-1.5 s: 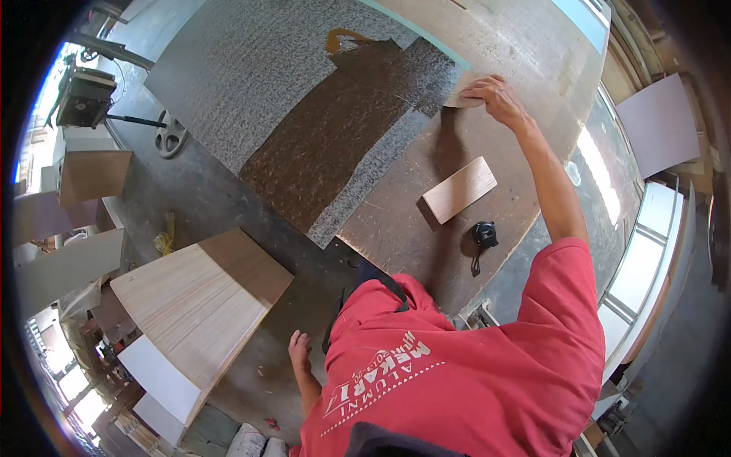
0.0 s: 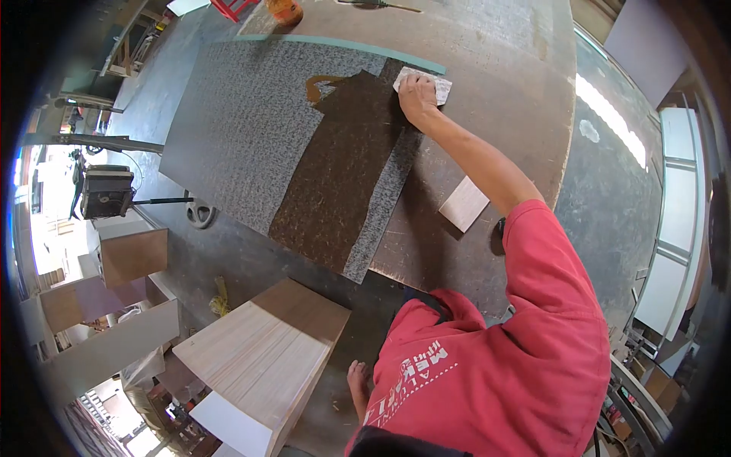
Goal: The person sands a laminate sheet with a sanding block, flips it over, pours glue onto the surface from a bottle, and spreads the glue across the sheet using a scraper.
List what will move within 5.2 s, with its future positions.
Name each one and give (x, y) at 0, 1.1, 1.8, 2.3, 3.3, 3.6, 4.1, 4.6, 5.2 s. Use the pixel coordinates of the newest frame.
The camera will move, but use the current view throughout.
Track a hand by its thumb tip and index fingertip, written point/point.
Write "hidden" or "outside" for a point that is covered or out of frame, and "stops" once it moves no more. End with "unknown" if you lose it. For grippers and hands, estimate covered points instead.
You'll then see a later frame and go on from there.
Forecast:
flat glue scraper: (425, 85) (412, 100) (322, 108) (358, 133) (405, 188) (368, 219) (377, 242) (351, 235) (341, 243)
left hand: (362, 363)/(355, 357) (368, 368)/(365, 362) (377, 368)/(375, 364) (380, 373)/(377, 368) (398, 364)/(394, 359) (409, 363)/(404, 355) (403, 362)/(399, 357) (407, 368)/(404, 363) (410, 361)/(408, 357)
right hand: (407, 90)/(411, 82) (424, 97)/(412, 90) (340, 101)/(326, 99) (379, 120)/(363, 127) (410, 183)/(399, 188) (389, 216)/(371, 218) (389, 230)/(375, 232) (367, 226)/(358, 226) (354, 242)/(349, 238)

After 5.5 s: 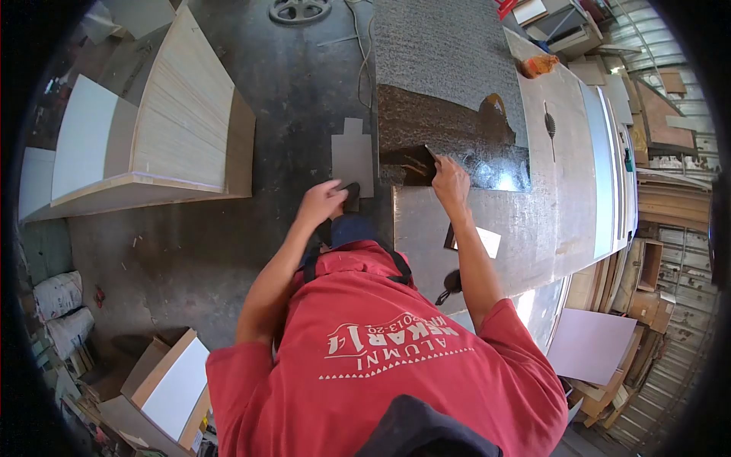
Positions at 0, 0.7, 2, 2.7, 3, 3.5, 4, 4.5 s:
flat glue scraper: (432, 155) (415, 159) (392, 150) (500, 141) (503, 146) (415, 111) (461, 76) (481, 86)
left hand: (344, 193)/(338, 181) (372, 181)/(372, 169) (242, 281)/(248, 278) (230, 138)/(232, 137) (285, 40)/(287, 39) (410, 3)/(422, 3) (411, 16)/(427, 9) (413, 17)/(429, 10)
right hand: (439, 163)/(438, 157) (425, 174)/(421, 162) (400, 150)/(397, 150) (505, 148)/(506, 143) (506, 156)/(506, 152) (406, 121)/(414, 115) (456, 81)/(466, 82) (480, 92)/(482, 88)

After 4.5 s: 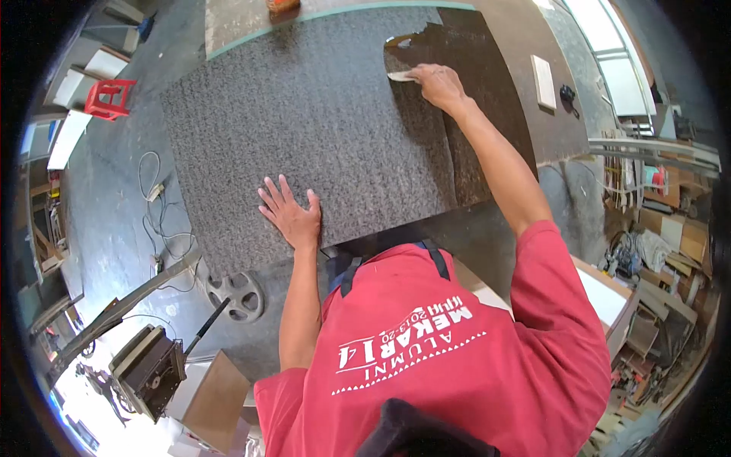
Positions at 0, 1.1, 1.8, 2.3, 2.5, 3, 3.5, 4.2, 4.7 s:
flat glue scraper: (403, 75) (446, 35) (428, 14) (425, 32) (434, 77) (443, 237) (456, 19) (408, 17) (409, 131)
left hand: (309, 192)/(281, 174) (335, 185)/(312, 157) unknown
right hand: (423, 79)/(407, 73) (463, 44)/(450, 33) (433, 21)/(424, 11) (443, 39)/(429, 31) (456, 85)/(438, 76) (468, 241)/(451, 230) (469, 28)/(464, 21) (415, 20)/(415, 21) (431, 136)/(415, 132)

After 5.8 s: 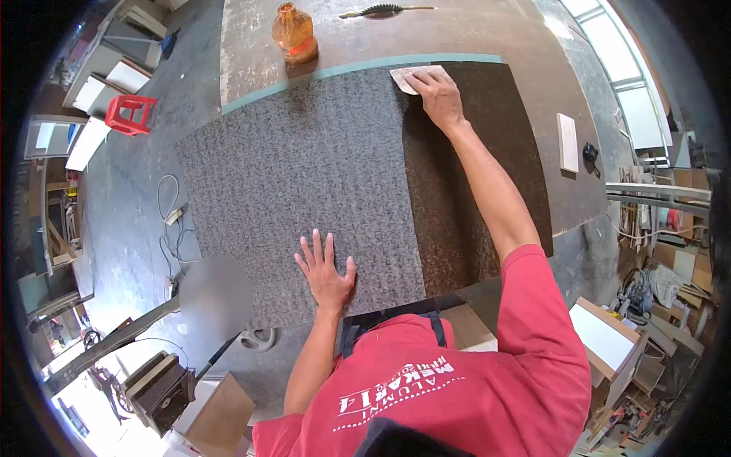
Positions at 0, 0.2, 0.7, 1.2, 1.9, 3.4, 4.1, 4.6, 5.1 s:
flat glue scraper: (413, 78) (413, 78) (410, 77) (419, 192) (417, 203) (424, 281) (414, 84) (421, 75) (445, 207)
left hand: (349, 260)/(329, 234) (348, 260)/(329, 234) (348, 260)/(329, 234) (344, 262)/(326, 240) (312, 260)/(292, 240) stops
right hand: (421, 88)/(408, 77) (418, 88)/(406, 77) (419, 84)/(404, 75) (442, 196)/(424, 191) (446, 216)/(429, 203) (438, 295)/(423, 283) (419, 93)/(413, 85) (425, 78)/(425, 75) (460, 211)/(445, 205)

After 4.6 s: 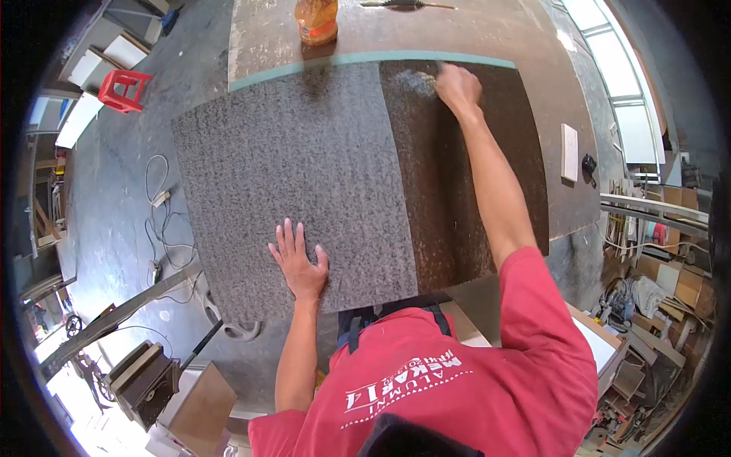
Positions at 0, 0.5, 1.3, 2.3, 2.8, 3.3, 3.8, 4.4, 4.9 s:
flat glue scraper: (441, 72) (454, 204) (484, 244) (506, 147) (520, 110) (514, 210) (535, 244) (543, 268) (504, 247)
grey speckled laminate sheet: (363, 181) (363, 181) (363, 181) (363, 181) (363, 181) (363, 181) (377, 175) (389, 179) (380, 172)
left hand: (316, 248)/(299, 224) (318, 248)/(301, 227) (317, 250)/(302, 229) (317, 250)/(304, 228) (318, 250)/(303, 225) (318, 249)/(304, 227) (235, 277)/(209, 279) (239, 267)/(209, 253) (244, 280)/(217, 267)
right hand: (444, 76)/(444, 73) (468, 209)/(454, 203) (489, 260)/(480, 245) (520, 160)/(509, 147) (518, 118)/(514, 111) (520, 226)/(512, 213) (535, 256)/(533, 246) (537, 281)/(539, 267) (505, 259)/(505, 248)

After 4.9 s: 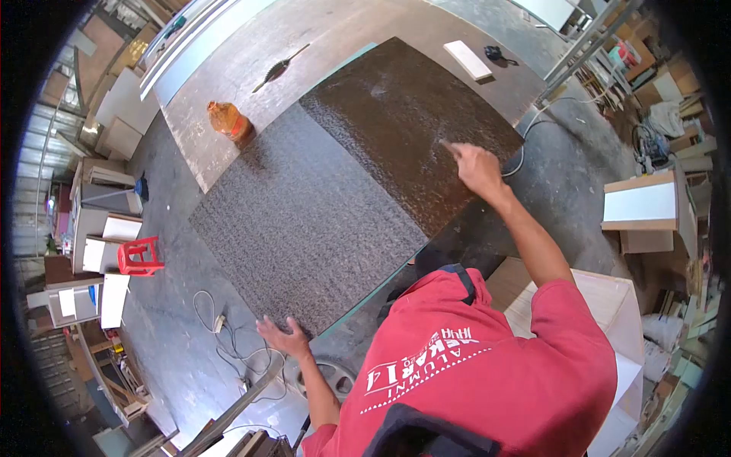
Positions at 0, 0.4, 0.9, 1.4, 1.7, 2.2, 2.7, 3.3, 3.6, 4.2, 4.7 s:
flat glue scraper: (450, 149) (374, 57) (290, 144) (380, 230) (444, 259) (493, 288) (479, 327) (486, 293) (488, 312) (484, 330) (487, 314)
orange plastic glue bottle: (230, 121) (230, 121) (230, 121) (230, 121) (230, 121) (230, 121) (230, 115) (239, 146) (246, 146) (269, 126) (244, 148)
left hand: (292, 316)/(265, 314) (341, 284)/(310, 273) (344, 286)/(311, 272) (356, 309)/(345, 278) (355, 309)/(342, 280) (282, 223)/(252, 207) (237, 116)/(216, 123) (247, 131)/(238, 134) (254, 141)/(244, 138) (273, 122)/(265, 114) (248, 143)/(241, 136)
right hand: (458, 156)/(454, 149) (384, 61)/(381, 60) (306, 140)/(305, 141) (397, 239)/(381, 229) (454, 276)/(449, 265) (496, 292)/(499, 287) (482, 331)/(485, 333) (489, 299)/(490, 300) (491, 320)/(494, 314) (487, 337)/(490, 334) (491, 322)/(494, 318)

